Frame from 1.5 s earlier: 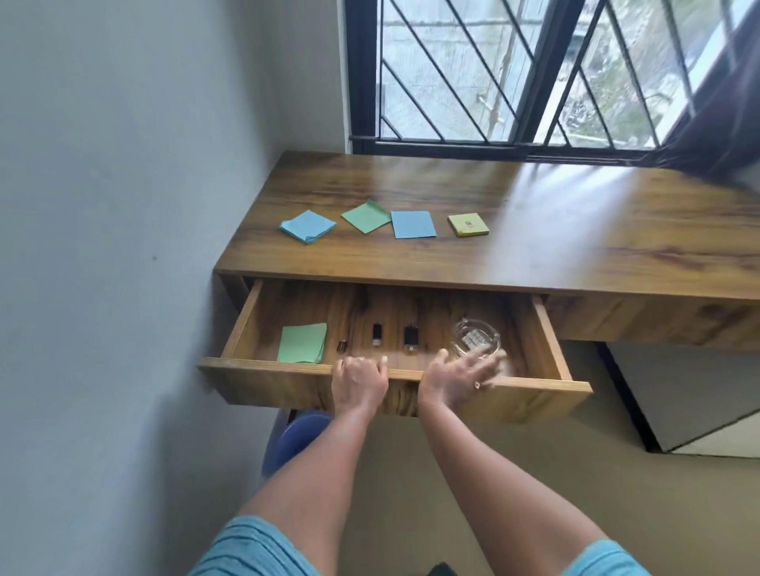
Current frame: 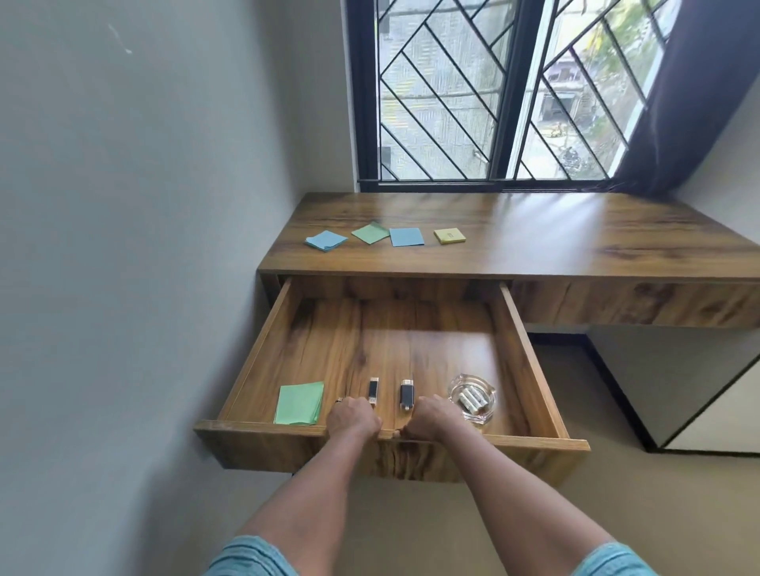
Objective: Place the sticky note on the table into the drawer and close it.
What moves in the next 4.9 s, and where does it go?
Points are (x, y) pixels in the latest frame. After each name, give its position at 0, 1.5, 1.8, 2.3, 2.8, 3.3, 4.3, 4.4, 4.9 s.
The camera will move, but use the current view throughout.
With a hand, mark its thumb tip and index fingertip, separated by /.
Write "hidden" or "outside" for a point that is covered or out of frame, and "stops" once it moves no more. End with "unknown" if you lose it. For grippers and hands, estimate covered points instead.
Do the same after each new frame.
blue sticky note pad: (325, 240) (330, 239) (325, 243) (311, 248) (310, 333) stops
green sticky note pad: (370, 233) (363, 229) (360, 234) (352, 247) (361, 332) (363, 348) stops
left hand: (376, 417)/(366, 422) (329, 243)/(307, 237) (327, 248)/(307, 244) (307, 256)/(297, 255) (304, 340)/(296, 339) (307, 337)/(286, 338) (331, 340)/(301, 335) (333, 333)/(304, 328) (389, 262)/(367, 249)
right hand: (405, 429)/(416, 424) (361, 241)/(375, 222) (358, 248)/(372, 228) (365, 245)/(363, 232) (365, 321)/(358, 312) (362, 333)/(355, 327) (351, 354)/(347, 328) (355, 346)/(350, 321) (435, 271)/(442, 257)

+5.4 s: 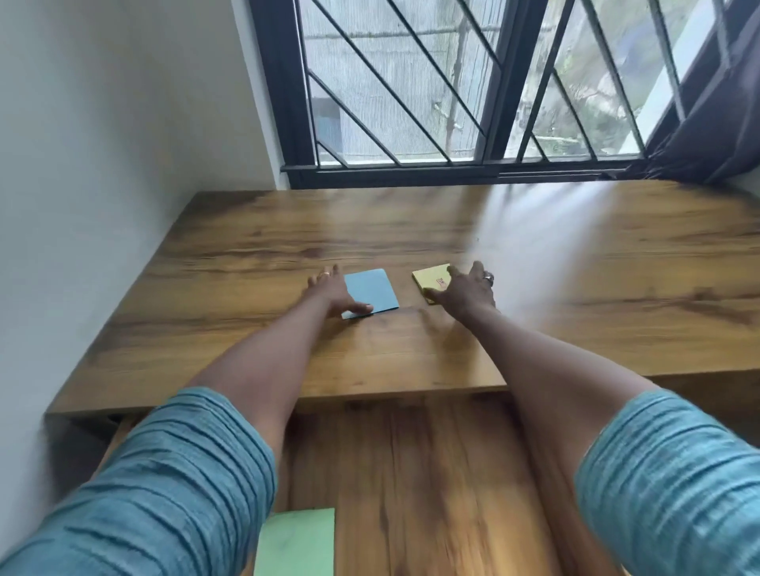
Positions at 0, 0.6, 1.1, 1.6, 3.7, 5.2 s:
wooden desk drawer: (368, 511) (368, 511) (368, 511) (368, 511) outside (351, 421)
blue sticky note pad: (369, 292) (376, 326) (428, 507) (425, 553) outside hidden
yellow sticky note pad: (436, 283) (460, 325) (529, 507) (528, 566) outside hidden
left hand: (372, 308)/(332, 262) (362, 328)/(349, 300) (408, 503)/(405, 455) (406, 532)/(404, 488) outside (277, 357)/(275, 402)
right hand: (426, 289)/(449, 272) (450, 354)/(470, 315) (529, 505)/(522, 494) (523, 574)/(522, 550) outside (500, 363)/(480, 407)

